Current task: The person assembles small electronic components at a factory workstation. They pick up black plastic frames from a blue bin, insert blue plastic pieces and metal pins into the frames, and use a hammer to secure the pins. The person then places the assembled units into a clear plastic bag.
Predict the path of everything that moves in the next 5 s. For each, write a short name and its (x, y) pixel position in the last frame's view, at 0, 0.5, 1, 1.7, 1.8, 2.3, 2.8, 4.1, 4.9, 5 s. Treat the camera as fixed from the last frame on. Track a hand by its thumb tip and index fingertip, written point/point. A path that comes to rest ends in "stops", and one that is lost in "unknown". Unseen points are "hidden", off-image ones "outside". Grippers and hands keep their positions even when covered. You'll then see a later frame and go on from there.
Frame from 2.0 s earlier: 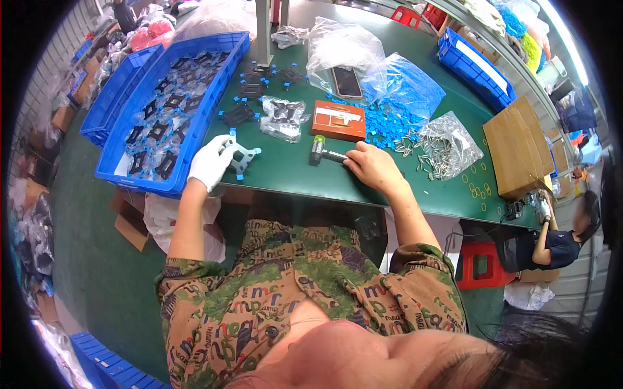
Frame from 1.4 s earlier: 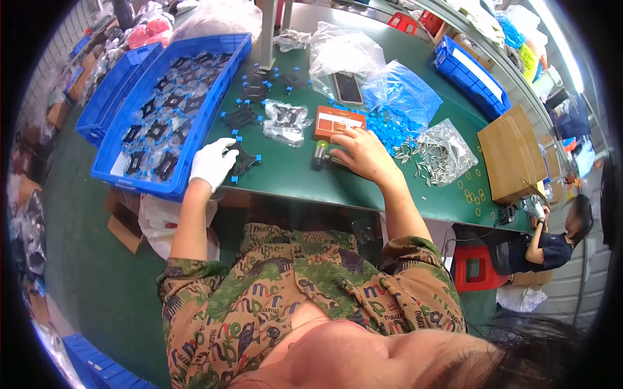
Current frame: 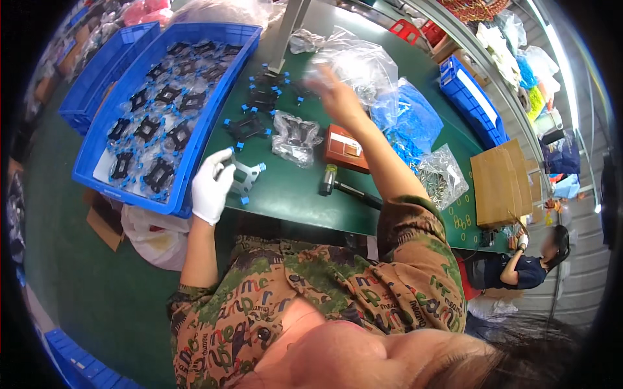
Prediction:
black X-shaped frame with blue tips: (244, 176) (238, 108) (239, 110) (251, 118) (249, 124) (245, 167) (245, 167) hidden hidden hidden
black X-shaped frame with blue tips: (261, 99) (261, 99) (261, 99) (261, 99) (261, 99) (261, 99) (261, 99) (231, 138) (248, 163) (249, 163)
small clear plastic wrapper: (316, 73) (248, 131) (246, 130) (254, 136) (251, 138) (247, 173) (247, 173) hidden hidden hidden
small clear plastic wrapper: hidden hidden hidden hidden hidden hidden (358, 94) (249, 163) (248, 172) (250, 171)
left hand: (231, 168)/(228, 152) (232, 98)/(227, 81) (228, 105)/(220, 92) (246, 120)/(240, 104) (242, 124)/(236, 110) (242, 138)/(236, 123) (255, 96)/(255, 91) (215, 134)/(219, 144) (236, 151)/(235, 151) (237, 149)/(235, 151)
right hand: (321, 91)/(312, 68) (260, 127)/(244, 123) (270, 149)/(261, 136) (284, 155)/(276, 148) (292, 155)/(282, 148) (363, 109)/(361, 108) (356, 94)/(356, 94) (259, 174)/(253, 163) (275, 180)/(266, 173) (277, 178)/(271, 173)

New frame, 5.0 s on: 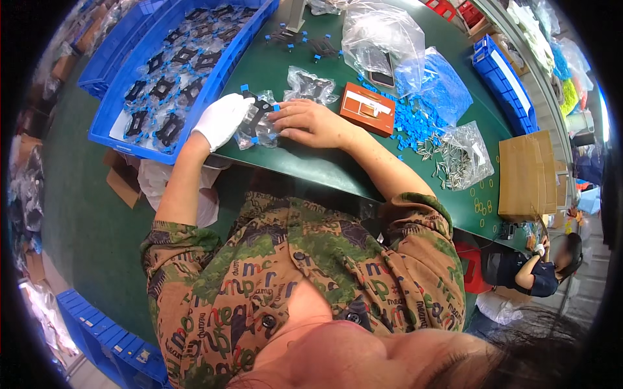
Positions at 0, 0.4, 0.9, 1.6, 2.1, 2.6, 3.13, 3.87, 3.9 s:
black X-shaped frame with blue tips: (282, 37) (282, 37) (282, 37) (282, 37) (281, 41) (252, 32) (254, 103) (262, 108) (261, 108)
small clear plastic wrapper: hidden hidden hidden (388, 64) (382, 55) (320, 42) (260, 113) (270, 110) (268, 110)
left hand: (247, 104)/(246, 107) (254, 107)/(248, 109) (251, 107)/(236, 105) (267, 52)/(261, 45) (277, 33)/(282, 31) (256, 29)/(256, 20) (250, 100)/(255, 87) (252, 102)/(252, 94) (250, 100)/(249, 95)
right hand: (285, 133)/(279, 129) (293, 130)/(288, 125) (302, 131)/(297, 127) (383, 70)/(385, 66) (386, 62)/(383, 62) (324, 65)/(318, 61) (284, 128)/(278, 114) (328, 124)/(326, 115) (332, 122)/(330, 113)

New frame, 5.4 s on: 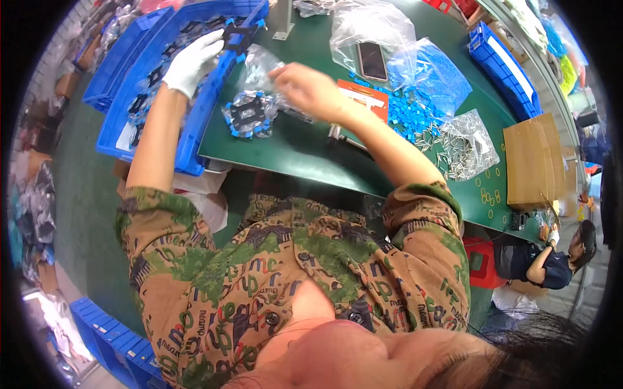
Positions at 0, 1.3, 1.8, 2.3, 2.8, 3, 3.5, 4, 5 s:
black X-shaped frame with blue tips: (238, 39) (251, 106) (254, 103) (250, 106) (253, 118) (245, 113) (107, 117) (113, 128) (106, 117)
small clear plastic wrapper: (259, 68) (256, 106) (258, 104) (255, 107) (260, 118) (253, 113) (113, 115) hidden hidden
stack of black frames layered with plastic: (169, 137) (169, 137) (169, 137) (169, 137) (169, 137) (169, 137) (169, 137) (169, 137) (184, 152)
left hand: (221, 44)/(225, 35) (241, 96)/(243, 92) (251, 101)/(243, 91) (255, 112)/(245, 81) (255, 120)/(246, 92) (248, 113)/(240, 90) (110, 118)/(106, 97) (117, 129)/(122, 110) (113, 115)/(109, 100)
right hand: (284, 92)/(280, 84) (304, 137)/(299, 131) (310, 136)/(306, 130) (310, 153)/(305, 147) (313, 153)/(308, 147) (313, 155)/(307, 149) (319, 153)/(315, 145) (320, 142)/(316, 135) (164, 150)/(161, 150)

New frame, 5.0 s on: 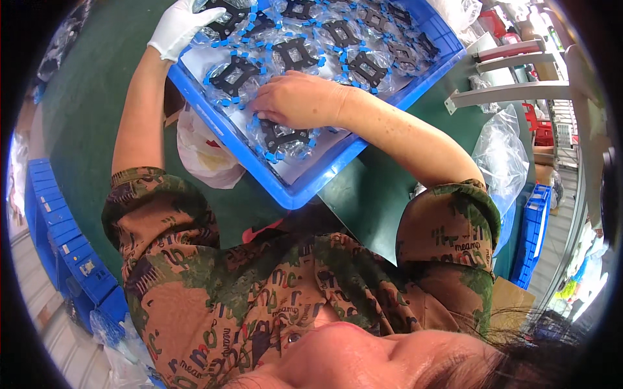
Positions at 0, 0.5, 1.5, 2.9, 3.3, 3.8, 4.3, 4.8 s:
black X-shaped frame with blue tips: (224, 17) (227, 16) (224, 15) (224, 10) (223, 13) (220, 10) (228, 8) (215, 41)
stack of black frames layered with plastic: (234, 76) (234, 76) (234, 76) (232, 81) (235, 89) (248, 94) stops
left hand: (222, 14)/outside (221, 13)/outside (219, 13)/outside (215, 9)/outside (217, 12)/outside (215, 10)/outside (222, 11)/outside (216, 40)/(227, 16)
right hand: (266, 117)/(257, 110) (265, 120)/(255, 113) (263, 140)/(261, 144) (214, 83)/(211, 72) (221, 90)/(215, 87) (225, 84)/(213, 80) (236, 71)/(236, 68) (251, 47)/(256, 45)

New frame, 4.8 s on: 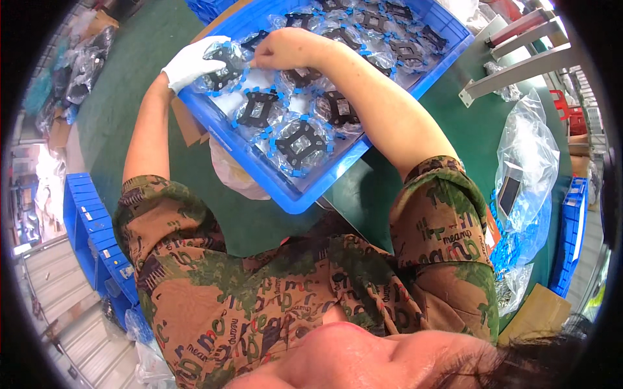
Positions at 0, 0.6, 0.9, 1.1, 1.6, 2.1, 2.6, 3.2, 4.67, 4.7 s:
black X-shaped frame with blue tips: (222, 66) (226, 74) (227, 78) (225, 77) (229, 75) (228, 77) (228, 80) stops
left hand: (223, 65)/(230, 41) (224, 77)/(241, 60) (227, 79)/(238, 65) (223, 78)/(232, 62) (224, 65)/(225, 55) (233, 74)/(237, 59) (237, 73)/(240, 62) (245, 66)/(235, 50) (252, 61)/(253, 49) (254, 58)/(253, 48)
right hand: (253, 67)/(261, 64) (249, 63)/(249, 59) (248, 63)/(248, 61) (248, 64)/(249, 62) (274, 41)/(276, 38) (287, 50)/(285, 46) (280, 55)/(280, 50) (291, 40)/(291, 38) (297, 41)/(295, 39) (297, 40)/(295, 38)

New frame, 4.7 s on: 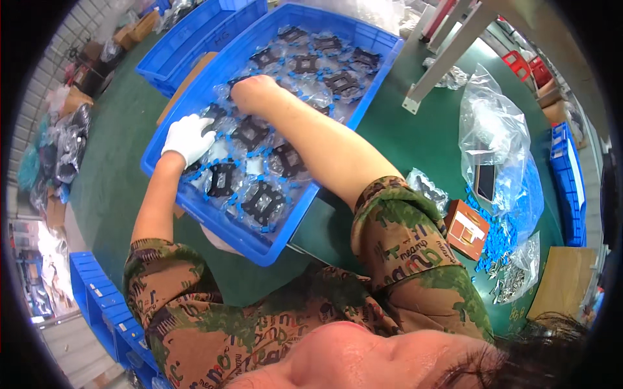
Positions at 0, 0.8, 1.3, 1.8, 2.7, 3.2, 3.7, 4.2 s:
plain black X-shaped frame: (427, 190) (427, 190) (427, 190) (427, 190) (411, 198) (414, 203) (406, 254) (419, 237)
small clear plastic wrapper: (426, 191) (426, 191) (426, 191) (426, 191) (408, 201) (411, 205) (404, 258) (474, 237)
left hand: (210, 132)/(208, 122) (156, 99)/(163, 99) (307, 213)/(309, 188) (349, 226)/(356, 215) (361, 211)/(367, 203) (363, 212)/(377, 204) (381, 217)/(386, 206) (404, 233)/(408, 202)
right hand: (242, 106)/(241, 103) (314, 84)/(302, 65) (412, 193)/(402, 181) (391, 187)/(386, 177) (404, 179)/(403, 171) (412, 184)/(410, 176) (408, 258)/(414, 240) (492, 224)/(484, 223)

